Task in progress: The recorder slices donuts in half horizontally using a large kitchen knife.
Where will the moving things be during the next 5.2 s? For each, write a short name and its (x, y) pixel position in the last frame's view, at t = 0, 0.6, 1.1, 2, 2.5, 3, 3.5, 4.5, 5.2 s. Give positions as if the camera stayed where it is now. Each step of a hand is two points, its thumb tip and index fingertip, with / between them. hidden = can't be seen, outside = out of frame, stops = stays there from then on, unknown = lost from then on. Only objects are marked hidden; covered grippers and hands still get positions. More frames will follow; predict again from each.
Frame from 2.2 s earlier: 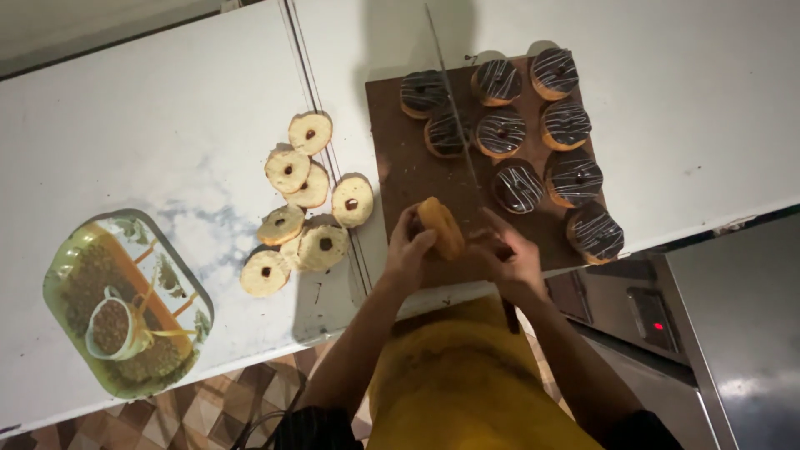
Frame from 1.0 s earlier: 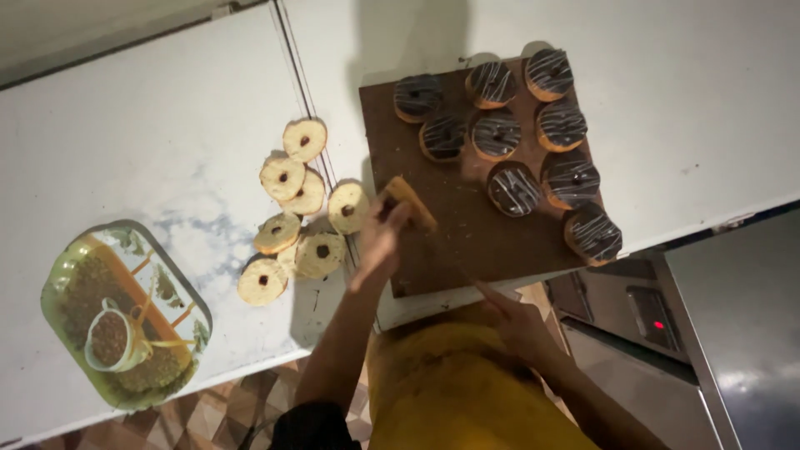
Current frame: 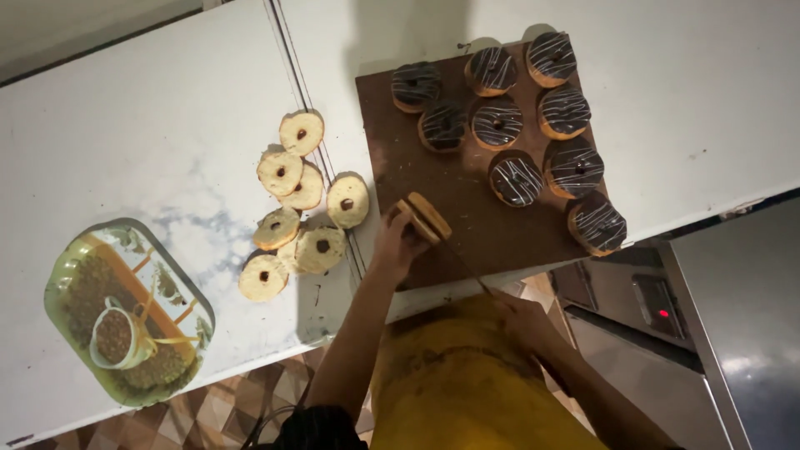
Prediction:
long kitchen knife: (472, 274) (516, 272) (588, 250) (524, 250) (522, 247) (529, 258) (526, 277) (597, 289) (597, 280)
chocolate-glazed donut: (515, 180) (515, 180) (528, 183) (498, 189) (501, 192) (511, 216) (515, 231) (516, 225) (504, 243)
chocolate-glazed donut: (598, 225) (598, 225) (598, 225) (598, 225) (598, 225) (598, 225) (598, 225) (598, 225) (539, 195)
left hand: (407, 211)/(406, 202) (418, 242)/(398, 213) (521, 210)/(533, 157) (496, 186)/(487, 157) (502, 195)/(492, 164) (512, 218)/(513, 194) (519, 236)/(515, 213) (537, 261)/(539, 217) (554, 210)/(553, 167)
right hand: (495, 300)/(490, 290) (538, 290)/(529, 320) (607, 287)/(575, 279) (542, 302)/(541, 267) (535, 297)/(536, 260) (538, 298)/(539, 268) (538, 319)/(537, 291) (620, 330)/(589, 331) (607, 331)/(586, 315)

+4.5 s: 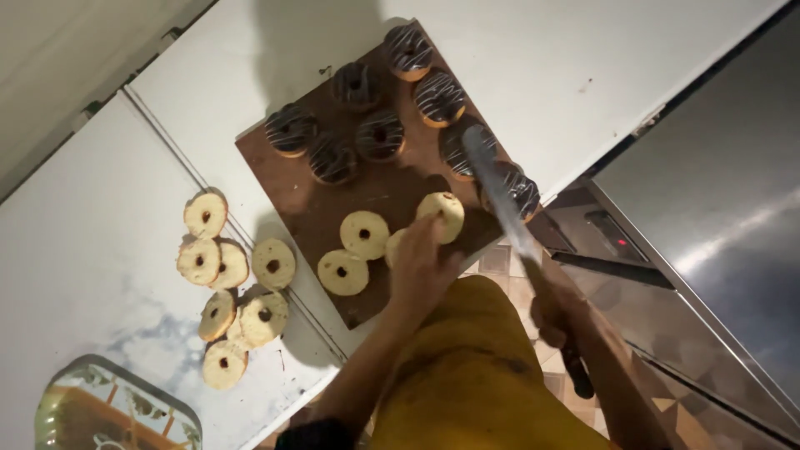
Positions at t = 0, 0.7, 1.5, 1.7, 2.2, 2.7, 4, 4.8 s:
long kitchen knife: (528, 256) (522, 249) (387, 271) (397, 276) (393, 288) (405, 283) (416, 294) (443, 286)
chocolate-glazed donut: (428, 228) (429, 250) stops
chocolate-glazed donut: (516, 194) (437, 193) (312, 235) (309, 233) (297, 240) (317, 241) (335, 283) (312, 288)
left hand: (455, 256)/(437, 217) (443, 208)/(434, 165) (324, 244)/(283, 216) (325, 247)/(280, 217) (313, 252)/(284, 229) (312, 254)/(306, 230) (316, 226)/(284, 204) (342, 190)/(312, 134)
right hand: (558, 288)/(536, 298) (545, 295)/(525, 286) (426, 302)/(411, 274) (440, 310)/(423, 282) (425, 307)/(407, 283) (437, 314)/(421, 281) (450, 311)/(433, 293) (467, 302)/(447, 285)

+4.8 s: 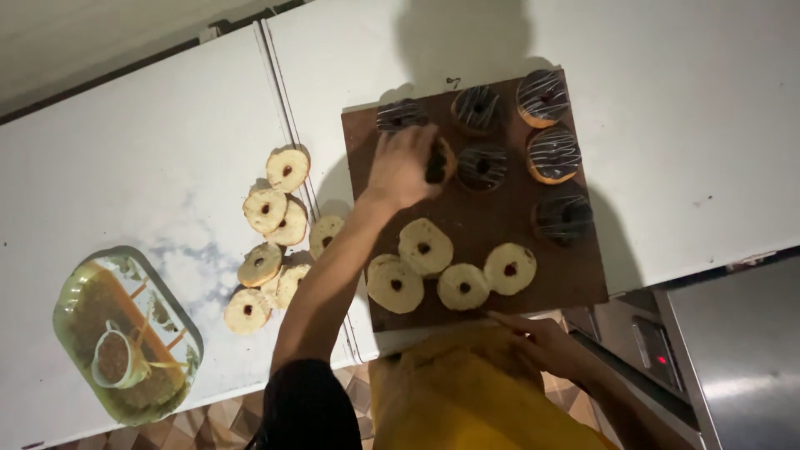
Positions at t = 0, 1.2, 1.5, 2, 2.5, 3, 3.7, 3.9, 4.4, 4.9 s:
long kitchen knife: (490, 314) (408, 287) (414, 291) (409, 280) (409, 280) (423, 280) (461, 293) (468, 297) (488, 274) (518, 256)
chocolate-glazed donut: (435, 161) (352, 238) (335, 231) (368, 237) (370, 246) (376, 244) (419, 261) (419, 261) (416, 278) (416, 278)
left hand: (434, 188)/(429, 127) (367, 253)/(329, 212) (346, 240)/(313, 207) (363, 246)/(339, 211) (365, 260)/(344, 225) (376, 260)/(366, 235) (399, 274)/(380, 250) (385, 279)/(380, 253) (387, 252)/(354, 220) (418, 150)/(398, 102)
right hand: (510, 339)/(494, 314) (455, 334)/(442, 303) (454, 332)/(442, 300) (448, 319)/(434, 287) (450, 316)/(438, 290) (460, 314)/(450, 289) (483, 318)/(476, 306) (485, 305)/(470, 315) (514, 287)/(504, 304) (536, 285)/(515, 276)

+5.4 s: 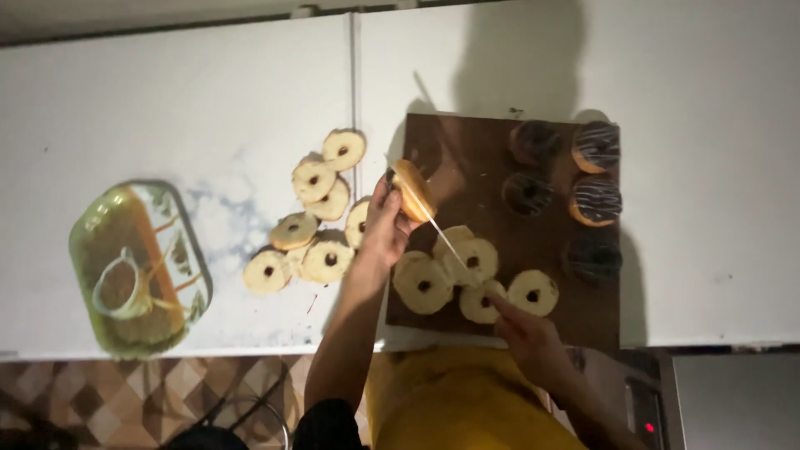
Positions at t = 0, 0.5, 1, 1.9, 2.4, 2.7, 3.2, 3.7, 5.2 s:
long kitchen knife: (469, 270) (424, 304) (388, 333) (289, 427) (431, 317) (502, 325) (548, 295) (595, 282) (499, 243)
chocolate-glazed donut: (412, 191) (341, 228) (285, 296) outside (359, 294) (459, 267) (485, 261) stops
chocolate-glazed donut: (528, 194) (528, 194) (528, 194) (528, 194) (528, 194) (528, 194) (528, 194) (538, 189) (453, 148)
left hand: (398, 191)/(398, 170) (340, 233)/(317, 206) (281, 313)/(272, 278) outside (333, 308)/(345, 283) (428, 277)/(438, 262) (434, 256)/(422, 222) (550, 206)/(558, 167) (448, 157)/(426, 126)
right hand: (500, 323)/(496, 295) (458, 342)/(450, 312) (422, 363)/(410, 333) (323, 431)/(301, 415) (465, 337)/(451, 328) (528, 340)/(509, 349) (582, 327)/(553, 326) (615, 329)/(583, 323) (524, 292)/(521, 263)

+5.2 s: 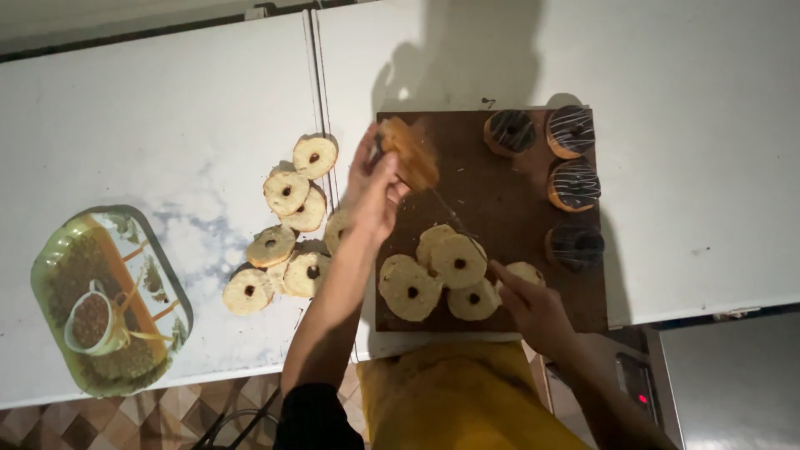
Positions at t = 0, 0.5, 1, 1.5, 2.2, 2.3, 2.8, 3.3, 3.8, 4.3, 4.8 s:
long kitchen knife: (472, 240) (503, 249) (522, 256) (568, 250) (487, 228) (488, 226) (494, 214) (486, 210) (496, 257) (528, 269) (648, 271)
chocolate-glazed donut: (408, 154) (467, 168) (453, 177) (470, 188) stops
chocolate-glazed donut: (509, 132) (509, 132) (509, 132) (505, 133) (444, 156) (449, 161) (464, 156) (458, 160) (431, 165) (442, 180) (442, 180)
left hand: (409, 160)/(385, 128) (446, 171)/(431, 149) (418, 180)/(392, 141) (517, 154)/(522, 102) (444, 167)/(426, 123) (449, 171)/(434, 128) (463, 163)/(458, 120) (454, 169)/(441, 130) (410, 160)/(416, 162) (395, 186)/(383, 158) (611, 205)/(608, 156)
right hand: (502, 287)/(496, 258) (516, 258)/(500, 263) (539, 267)/(519, 272) (580, 284)/(556, 280) (508, 279)/(504, 246) (507, 271)/(502, 237) (511, 258)/(508, 225) (500, 247)/(497, 217) (512, 270)/(506, 287) (547, 279)/(530, 291) (653, 311)/(627, 318)

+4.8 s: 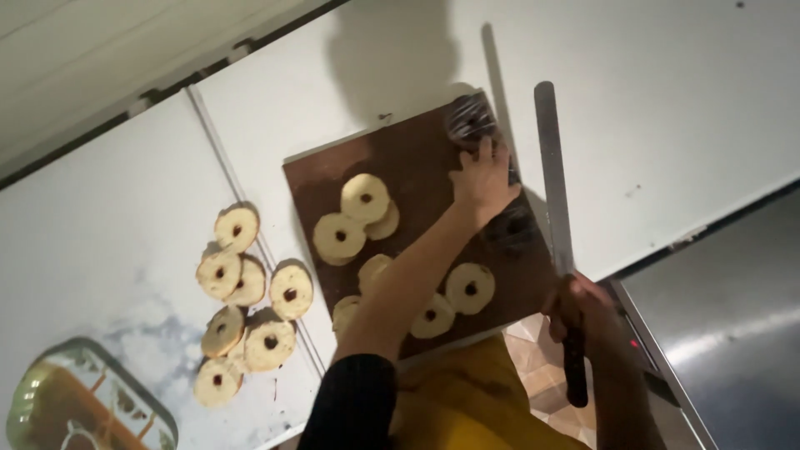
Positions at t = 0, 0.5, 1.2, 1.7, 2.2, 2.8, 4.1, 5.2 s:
long kitchen knife: (561, 244) (535, 233) (483, 241) (405, 257) (393, 258) (385, 256) (424, 247) (590, 252)
chocolate-glazed donut: (498, 175) (470, 181) (417, 179) (331, 196) (311, 193) (287, 190) (359, 205) (356, 201)
chocolate-glazed donut: (510, 229) (510, 229) (510, 229) (510, 229) (510, 229) (510, 229) (510, 229) (508, 208)
left hand: (515, 189)/(498, 144) (480, 209)/(475, 160) (428, 188)/(420, 160) (321, 202)/(299, 171) (314, 207)/(280, 165) (286, 197)/(243, 166) (327, 214)/(329, 194) (514, 237)/(517, 184)
right hand: (575, 281)/(556, 293) (551, 269)/(537, 286) (502, 281)/(492, 270) (448, 307)/(437, 275) (438, 301)/(422, 270) (428, 294)/(412, 266) (436, 243)/(432, 260) (601, 290)/(586, 292)

